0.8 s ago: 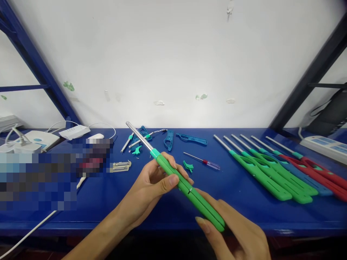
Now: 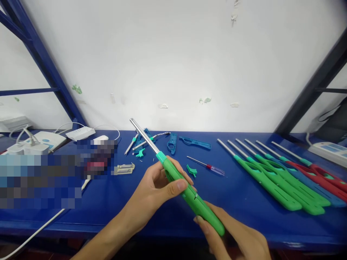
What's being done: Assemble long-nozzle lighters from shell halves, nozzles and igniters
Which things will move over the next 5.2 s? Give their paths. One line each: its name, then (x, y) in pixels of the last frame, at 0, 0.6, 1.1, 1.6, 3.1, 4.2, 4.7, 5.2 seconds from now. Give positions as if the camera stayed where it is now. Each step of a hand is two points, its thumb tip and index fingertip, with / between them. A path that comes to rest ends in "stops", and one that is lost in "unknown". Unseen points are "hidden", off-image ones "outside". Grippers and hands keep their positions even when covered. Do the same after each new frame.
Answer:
green long-nozzle lighter: (183, 186) (189, 194) (193, 199) (189, 195) stops
small screwdriver with red and clear handle: (208, 166) (208, 166) (208, 166) (208, 166) (208, 166) (222, 164) (234, 165) (248, 183)
left hand: (188, 180)/(183, 176) (184, 206)/(185, 225) (194, 214)/(194, 193) (188, 209)/(186, 191) (155, 162)/(152, 156) (173, 159)/(170, 164) (178, 159)/(167, 172) (180, 162)/(175, 166)

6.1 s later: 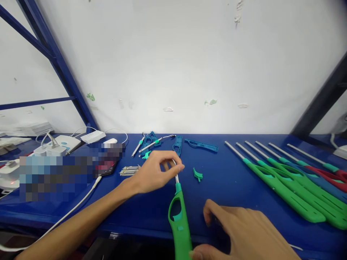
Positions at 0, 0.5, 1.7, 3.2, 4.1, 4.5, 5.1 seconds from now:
green long-nozzle lighter: (179, 215) (184, 212) (197, 187) (198, 189) stops
small screwdriver with red and clear handle: (297, 248) (297, 248) hidden (240, 187) (226, 194) (230, 195) (233, 189)
left hand: (185, 167)/(181, 172) (182, 174)/(180, 178) (185, 171)/(184, 178) (196, 182)/(206, 172) (196, 184)/(201, 184) stops

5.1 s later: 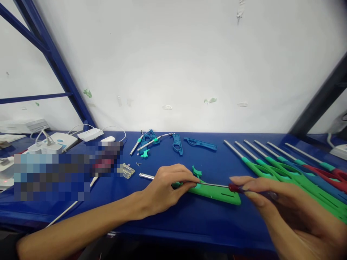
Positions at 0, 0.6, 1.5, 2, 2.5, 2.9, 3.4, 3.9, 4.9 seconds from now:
green long-nozzle lighter: (198, 189) (198, 190) (194, 187) (192, 186) (191, 187) (192, 186) (197, 188) (197, 193) (183, 184)
small screwdriver with red and clear handle: (232, 188) (231, 188) (276, 166) (254, 165) (255, 165) (250, 168) (251, 173) (262, 181) (256, 174)
tiny metal screw: (200, 183) (199, 183) (238, 184) (232, 187) (231, 187) (228, 189) (237, 203) (234, 219) hidden
left hand: (196, 183)/(202, 183) (195, 184)/(202, 184) (239, 189)/(247, 186) (238, 189)/(242, 190) (236, 188)/(241, 191) (230, 190)/(239, 193) (229, 187)/(240, 192) (229, 185)/(232, 191) (234, 214)/(217, 195)
right hand: (246, 192)/(245, 188) (245, 190)/(238, 184) (277, 152)/(279, 145) (246, 152)/(243, 146) (247, 152)/(246, 149) (246, 156)/(239, 152) (245, 154)/(237, 152) (255, 160)/(260, 163) (251, 156)/(257, 160)

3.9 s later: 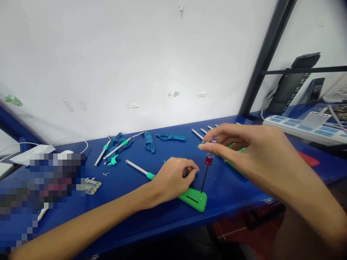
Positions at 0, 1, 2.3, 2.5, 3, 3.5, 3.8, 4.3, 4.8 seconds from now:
green long-nozzle lighter: (169, 186) (155, 182) (148, 186) stops
small screwdriver with red and clear handle: (208, 162) (204, 157) (187, 160) (186, 161) (179, 162) (177, 169) (178, 165) (179, 168) (179, 169)
left hand: (194, 171)/(198, 175) (199, 194)/(187, 182) (191, 187)/(186, 181) (191, 187)/(186, 180) (191, 187)/(187, 179) (191, 187)/(186, 186) (191, 187)/(186, 184) (191, 186)/(187, 179) (191, 187)/(187, 179)
right hand: (202, 145)/(206, 147) (198, 143)/(204, 144) (183, 149)/(189, 151) (182, 149)/(188, 151) (177, 163)/(174, 164) (172, 164)/(165, 166) (169, 165)/(166, 166) (177, 162)/(162, 155) (180, 163)/(162, 161)

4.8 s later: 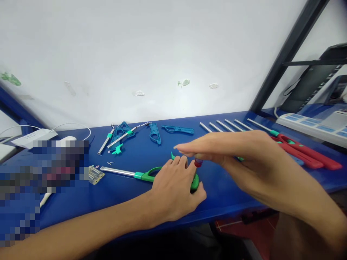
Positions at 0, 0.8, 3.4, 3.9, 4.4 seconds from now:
green long-nozzle lighter: (154, 178) (155, 178) (165, 179) (164, 179) (160, 178)
small screwdriver with red and clear handle: (198, 163) (200, 164) hidden hidden (199, 170)
left hand: (200, 182)/(195, 173) (200, 183)/(195, 175) (208, 189)/(198, 174) (207, 188)/(198, 171) (205, 186)/(198, 173)
right hand: (198, 156)/(179, 153) (204, 157)/(186, 156) unknown

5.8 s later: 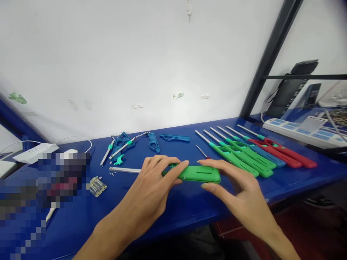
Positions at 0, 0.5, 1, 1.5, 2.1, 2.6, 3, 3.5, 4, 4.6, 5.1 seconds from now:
green long-nozzle lighter: (176, 173) (178, 177) (177, 180) (179, 182) (182, 184) (184, 187) (178, 178) (180, 180) (184, 194) (181, 200) (188, 163)
left hand: (172, 177)/(190, 165) (157, 184)/(194, 168) (154, 186)/(197, 173) (150, 193)/(192, 179) (157, 191)/(198, 177) (159, 192)/(196, 178) (170, 185)/(195, 168) (176, 190)/(203, 179) (195, 198)/(206, 183) (191, 197)/(200, 200) (152, 178)/(165, 176)
right hand: (200, 182)/(199, 165) (209, 185)/(208, 172) (213, 199)/(208, 183) (211, 201)/(214, 186) (213, 205)/(217, 188) (227, 189)/(222, 183) (223, 189)/(213, 162) (208, 186)/(203, 186) (212, 203)/(207, 195) (208, 220)/(215, 211) (213, 177)/(213, 181)

